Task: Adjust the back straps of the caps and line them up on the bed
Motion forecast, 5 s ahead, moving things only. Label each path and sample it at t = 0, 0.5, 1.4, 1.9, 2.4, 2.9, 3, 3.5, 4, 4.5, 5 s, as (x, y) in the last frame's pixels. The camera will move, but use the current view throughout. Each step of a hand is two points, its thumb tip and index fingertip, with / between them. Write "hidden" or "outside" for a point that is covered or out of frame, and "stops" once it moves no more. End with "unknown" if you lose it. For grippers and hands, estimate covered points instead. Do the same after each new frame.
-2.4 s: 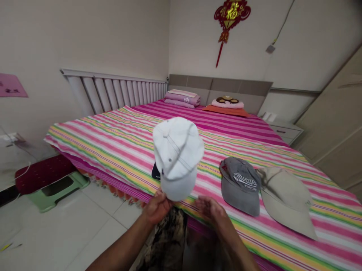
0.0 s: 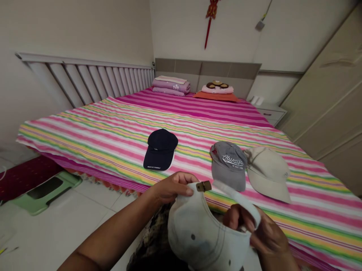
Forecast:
white cap with pony logo: (206, 236) (203, 241) (205, 246) (203, 243) (203, 243) (204, 245) (204, 246) (202, 249) (203, 249) (202, 246) (202, 244)
left hand: (194, 192)/(198, 189) (198, 193)/(203, 187) (201, 200)/(206, 187) (200, 197)/(206, 187) (202, 201)/(209, 190) (206, 205)/(217, 194) (206, 205)/(218, 195) (206, 206)/(213, 193) (205, 204)/(204, 180) (205, 203)/(203, 179) (207, 207)/(205, 186)
right hand: (258, 223)/(250, 229) (255, 227)/(246, 231) (238, 205)/(236, 212) (224, 198)/(230, 211) (218, 201)/(223, 216) (218, 200)/(223, 213) (217, 200)/(223, 214) (210, 202)/(218, 217) (211, 204)/(215, 213) stops

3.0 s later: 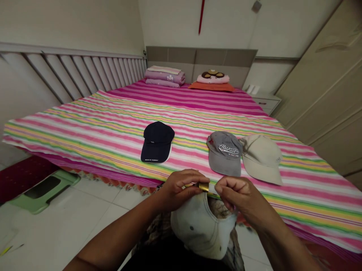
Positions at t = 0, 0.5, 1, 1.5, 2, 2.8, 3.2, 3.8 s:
white cap with pony logo: (202, 227) (201, 231) (201, 230) (201, 228) (200, 226) (199, 224) (198, 223) (197, 218)
left hand: (202, 191)/(214, 181) (203, 192)/(209, 180) (202, 191)/(201, 168) (202, 189)/(200, 168) (204, 193)/(202, 174) (205, 189)/(202, 191) (206, 188)/(203, 190) (198, 184)/(194, 176)
right hand: (213, 185)/(219, 198) (207, 187)/(214, 201) (208, 189)/(212, 198) (208, 189)/(211, 198) (208, 190)/(212, 199) (207, 189)/(210, 195) (205, 191)/(211, 195) (215, 202)/(211, 202)

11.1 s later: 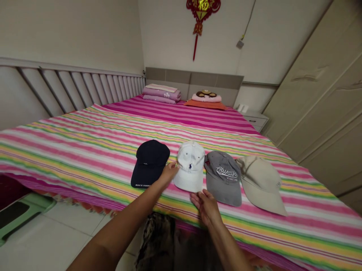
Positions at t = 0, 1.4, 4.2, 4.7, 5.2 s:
dark navy cap: (150, 163) (126, 161) (191, 239) (197, 257) outside
left hand: (180, 167)/(178, 164) (121, 182)/(120, 187) unknown
right hand: (196, 190)/(203, 189) (193, 222)/(194, 220) (234, 212)/(224, 208) (241, 241)/(230, 233) (259, 264)/(249, 263)

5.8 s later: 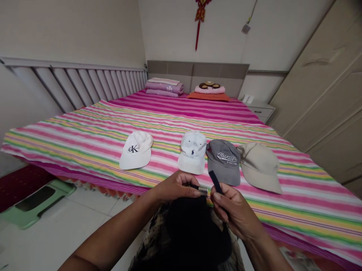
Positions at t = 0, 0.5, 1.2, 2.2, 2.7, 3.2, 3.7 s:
left hand: (201, 194)/(199, 192) (205, 202)/(205, 189) (195, 183)/(197, 179) (199, 186)/(200, 182) (201, 191)/(201, 186) (197, 190)/(197, 183) (195, 188)/(202, 191)
right hand: (213, 192)/(212, 195) (207, 189)/(210, 198) (211, 188)/(216, 197) (204, 187)/(209, 196) (204, 195)/(211, 188) (204, 196)/(210, 192) (203, 196)/(212, 192)

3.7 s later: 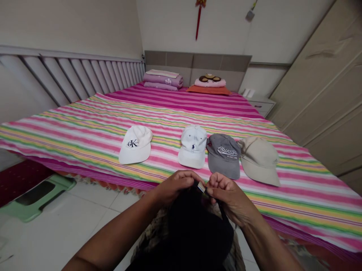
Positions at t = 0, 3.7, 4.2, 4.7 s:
dark navy cap: (200, 227) hidden (200, 198) (173, 172)

